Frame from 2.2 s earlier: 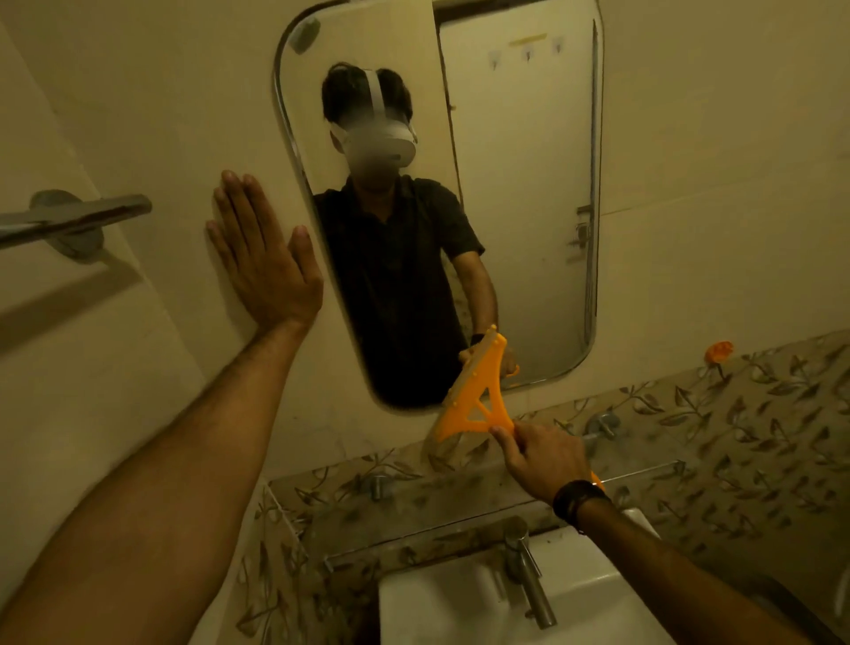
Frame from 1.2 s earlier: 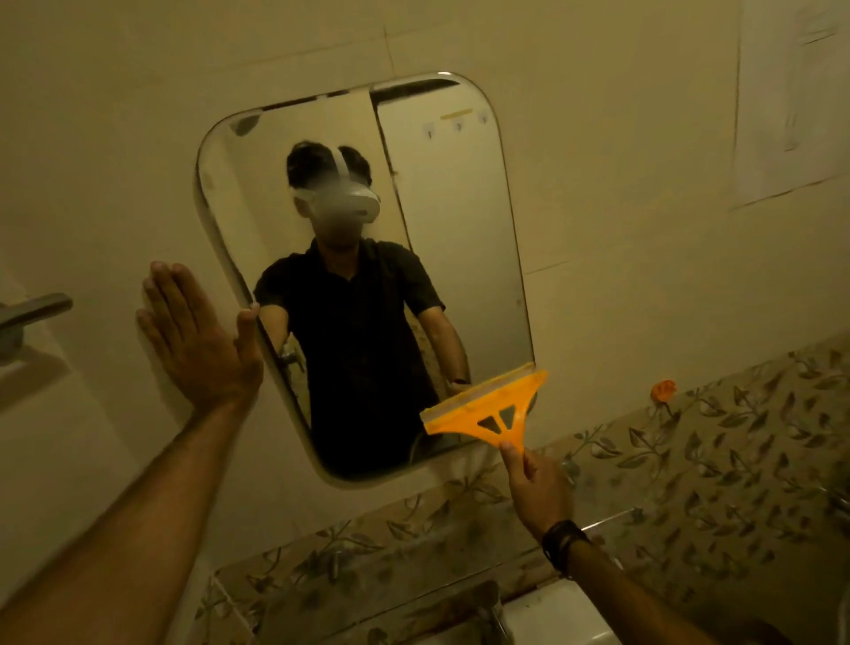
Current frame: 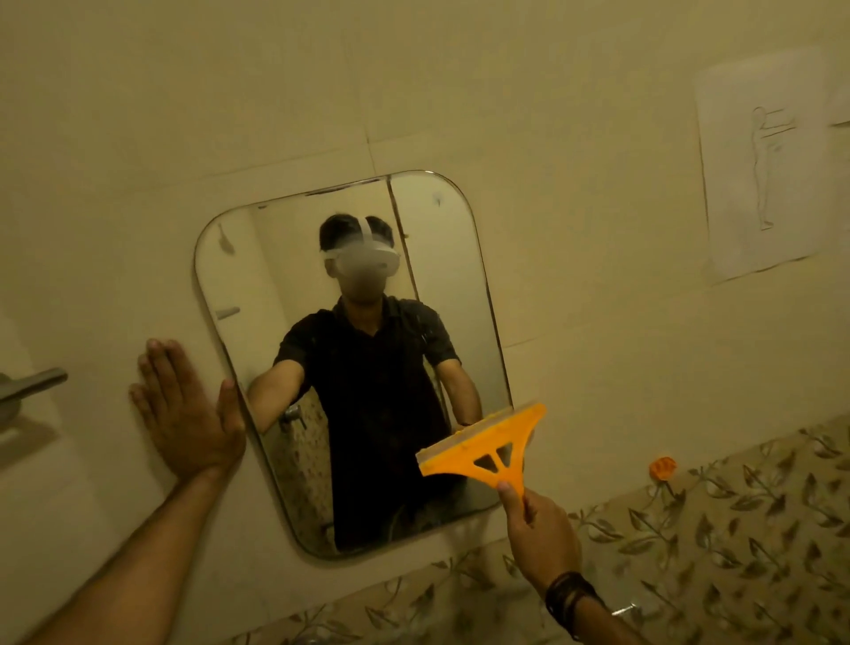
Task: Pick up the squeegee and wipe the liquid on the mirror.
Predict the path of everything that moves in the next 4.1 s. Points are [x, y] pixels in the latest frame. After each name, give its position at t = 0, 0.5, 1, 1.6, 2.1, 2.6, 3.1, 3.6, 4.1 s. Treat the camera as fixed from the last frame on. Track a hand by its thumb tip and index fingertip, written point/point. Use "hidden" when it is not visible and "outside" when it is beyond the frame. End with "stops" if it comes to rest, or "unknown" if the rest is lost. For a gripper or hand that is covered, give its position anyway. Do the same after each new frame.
orange squeegee: [494, 456] [462, 292] [389, 201] [471, 359] [356, 242] [443, 401] [455, 275] [472, 431] [502, 409]
right hand: [506, 485]/[514, 530] [476, 320]/[480, 362] [401, 213]/[413, 263] [480, 382]/[484, 427] [363, 256]/[378, 300] [453, 429]/[464, 468] [465, 292]/[469, 340] [480, 456]/[496, 505] [513, 426]/[529, 479]

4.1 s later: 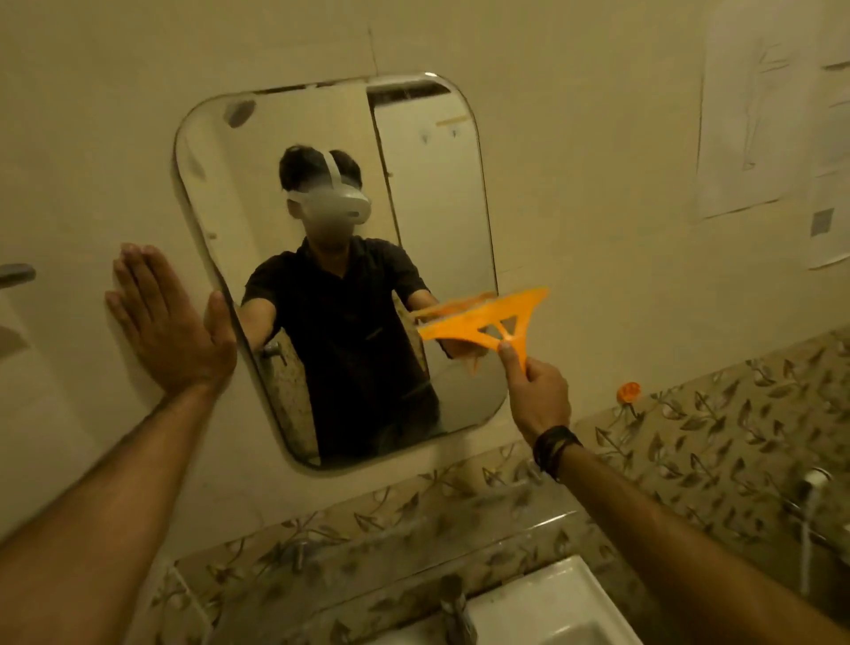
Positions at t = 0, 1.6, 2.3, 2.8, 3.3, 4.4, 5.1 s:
orange squeegee: [497, 326] [441, 436] [402, 445] [465, 455] [496, 409] [324, 185] [325, 229]
right hand: [507, 342]/[520, 389] [447, 456]/[460, 502] [408, 468]/[431, 510] [476, 472]/[502, 512] [503, 428]/[523, 474] [347, 238]/[330, 183] [350, 285]/[331, 218]

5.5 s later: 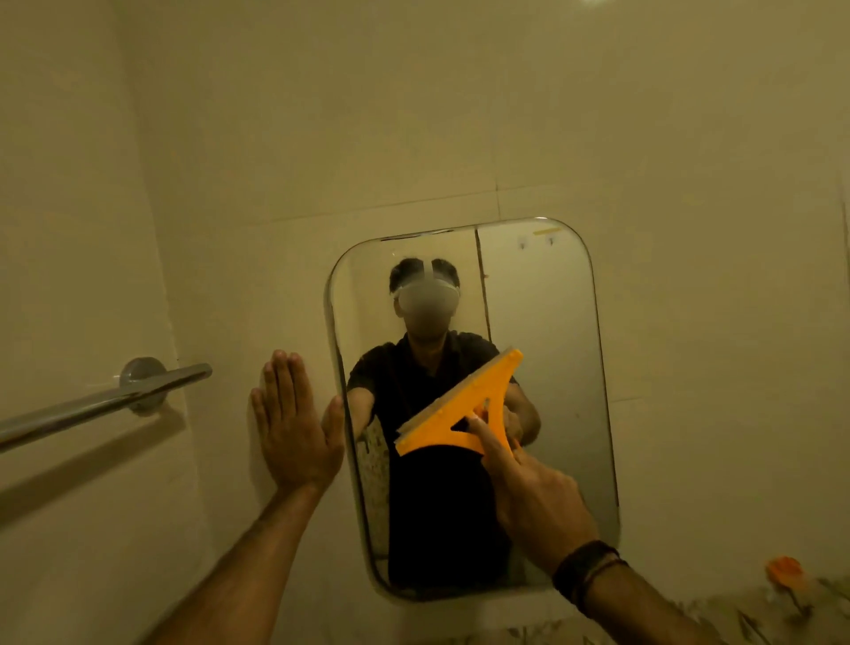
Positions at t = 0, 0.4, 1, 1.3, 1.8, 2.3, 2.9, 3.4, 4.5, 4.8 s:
orange squeegee: [470, 415] [454, 320] [508, 511] [476, 365] [383, 296] [391, 324] [461, 453] [450, 325] [522, 528] [519, 541]
right hand: [486, 466]/[487, 408] [469, 366]/[462, 313] [532, 615]/[517, 523] [484, 411]/[492, 351] [396, 337]/[382, 281] [413, 372]/[400, 319] [484, 517]/[471, 441] [466, 369]/[460, 314] [538, 594]/[534, 526] [534, 599]/[530, 531]

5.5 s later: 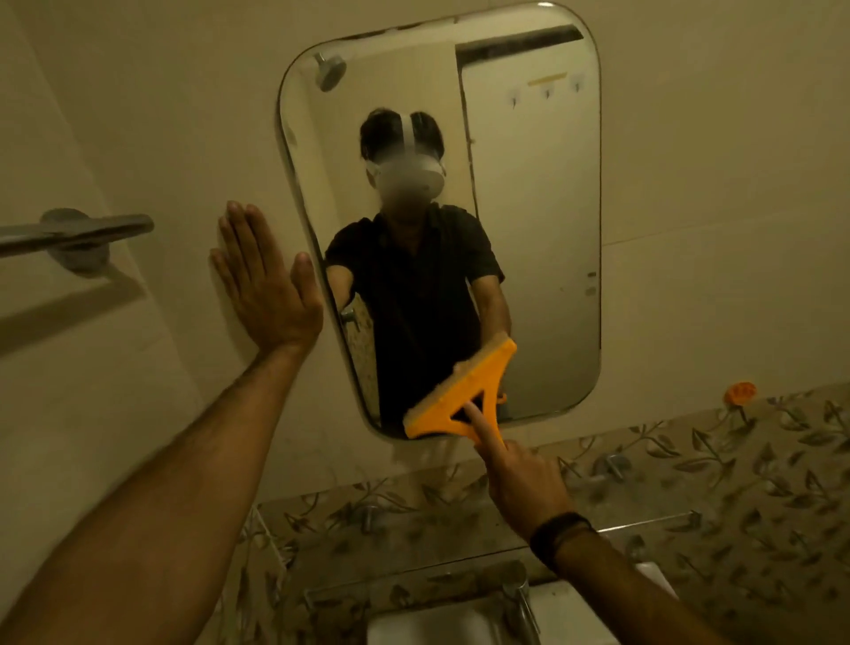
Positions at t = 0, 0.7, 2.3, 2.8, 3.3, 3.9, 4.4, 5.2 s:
orange squeegee: [467, 402] [471, 399] hidden hidden [427, 467] [484, 402] [547, 229] [457, 67]
right hand: [488, 461]/[478, 401] [518, 454]/[483, 399] unknown

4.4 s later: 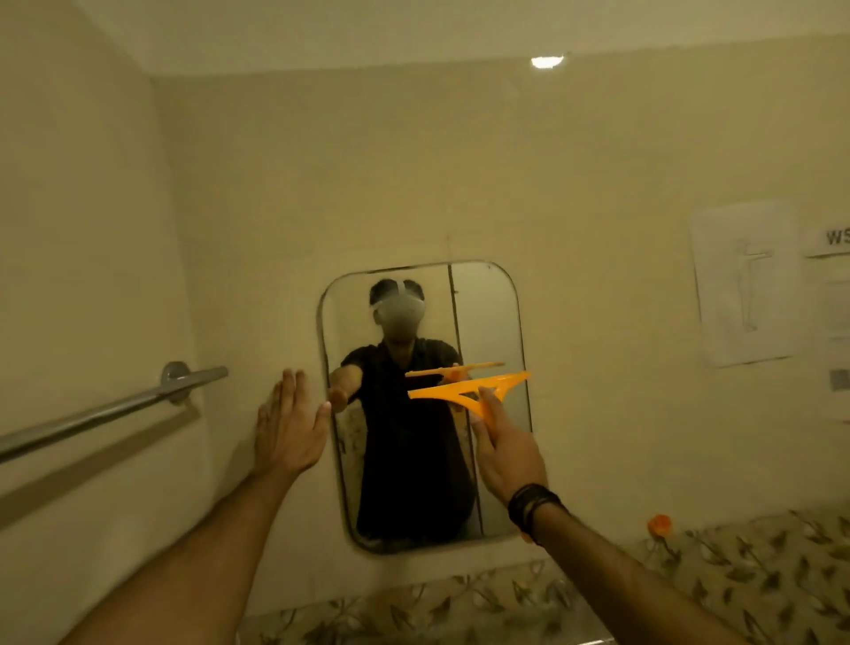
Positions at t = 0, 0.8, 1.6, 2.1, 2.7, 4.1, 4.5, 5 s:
orange squeegee: [477, 394] [424, 307] [466, 354] [513, 385] [517, 416] [426, 443] [424, 406] [467, 523]
left hand: [323, 402]/[298, 372] [319, 380]/[297, 350] [326, 375]/[304, 345] [322, 376]/[298, 345] [319, 383]/[303, 349] [318, 387]/[304, 350] [319, 390]/[306, 352] [323, 400]/[306, 363]
right hand: [475, 415]/[482, 382] [440, 327]/[427, 293] [500, 372]/[468, 343] [537, 411]/[519, 372] [528, 455]/[525, 407] [449, 486]/[430, 440] [441, 443]/[432, 403] [479, 570]/[475, 516]

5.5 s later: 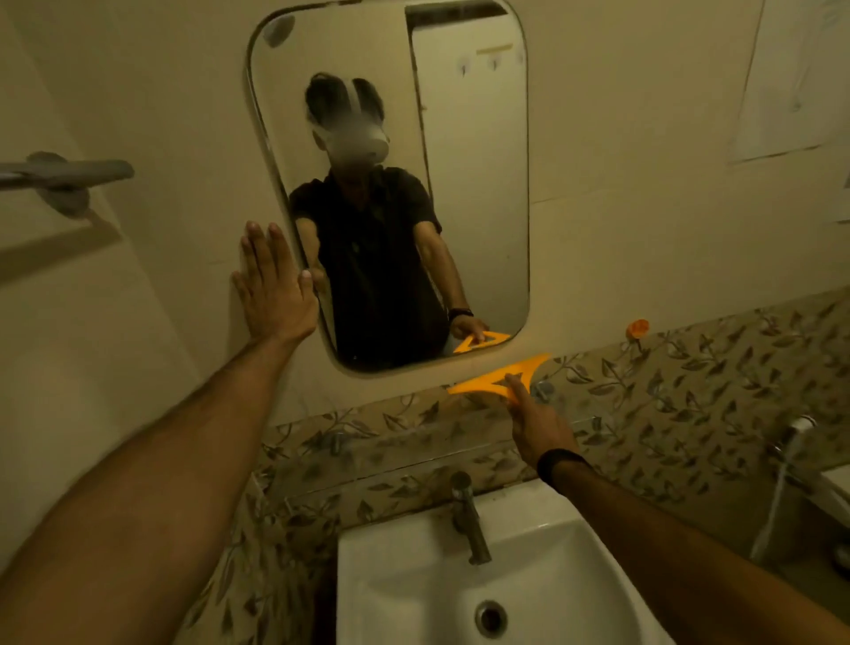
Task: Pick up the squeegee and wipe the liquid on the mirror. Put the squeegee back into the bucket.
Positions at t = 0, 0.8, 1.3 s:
orange squeegee: [506, 379] [744, 505] [831, 629]
left hand: [304, 273]/[267, 230] [565, 495]/[541, 465] [737, 633]/[699, 615]
right hand: [512, 404]/[511, 372] [739, 527]/[781, 507] [835, 636]/[844, 624]

